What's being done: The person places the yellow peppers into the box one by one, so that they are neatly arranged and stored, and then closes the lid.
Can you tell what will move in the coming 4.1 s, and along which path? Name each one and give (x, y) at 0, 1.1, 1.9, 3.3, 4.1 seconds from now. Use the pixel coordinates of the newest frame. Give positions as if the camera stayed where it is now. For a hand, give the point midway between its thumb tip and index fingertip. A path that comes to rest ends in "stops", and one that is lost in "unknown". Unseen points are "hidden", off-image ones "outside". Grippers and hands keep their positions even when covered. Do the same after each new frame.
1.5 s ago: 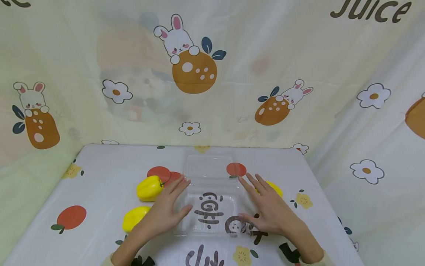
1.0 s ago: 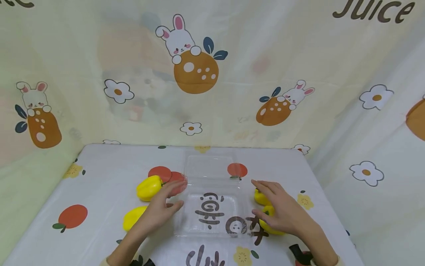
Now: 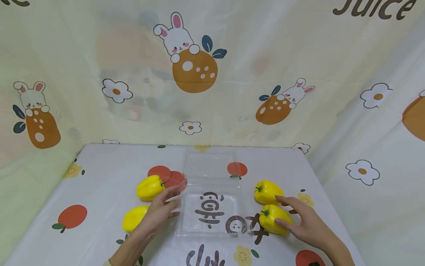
yellow bell pepper: (275, 219) (276, 219) (276, 219) (268, 213) (256, 210)
right hand: (278, 206) (280, 213) (280, 213) (272, 207) (261, 204)

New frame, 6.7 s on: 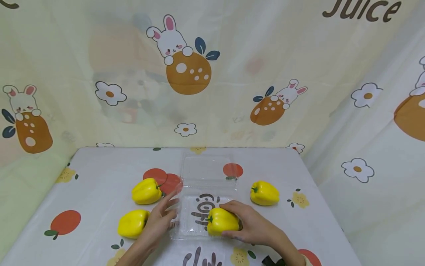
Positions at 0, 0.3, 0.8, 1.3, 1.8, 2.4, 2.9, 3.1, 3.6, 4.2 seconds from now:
right hand: (226, 217) (226, 217) (226, 218) (227, 216) (250, 190) (265, 184) stops

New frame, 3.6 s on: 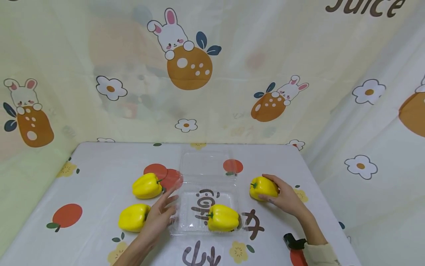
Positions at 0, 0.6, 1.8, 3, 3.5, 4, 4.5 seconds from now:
yellow bell pepper: (264, 188) (263, 188) (259, 185) (239, 186) (234, 187) (229, 189) (228, 191)
right hand: (266, 183) (266, 183) (261, 181) (241, 182) (235, 183) (231, 185) (228, 186)

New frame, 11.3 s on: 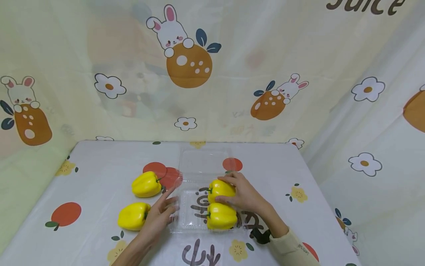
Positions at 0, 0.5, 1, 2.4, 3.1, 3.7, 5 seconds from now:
left hand: (183, 193) (183, 193) (184, 193) (184, 193) (184, 193) (184, 193) (171, 187)
right hand: (223, 187) (224, 185) (226, 185) (244, 190) (243, 196) stops

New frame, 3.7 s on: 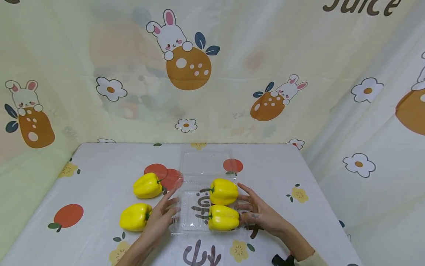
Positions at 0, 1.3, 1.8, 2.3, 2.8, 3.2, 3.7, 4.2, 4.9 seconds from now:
left hand: (184, 194) (171, 188) (157, 194) (147, 200) (151, 209) (150, 212) (150, 211) (149, 211) (153, 207)

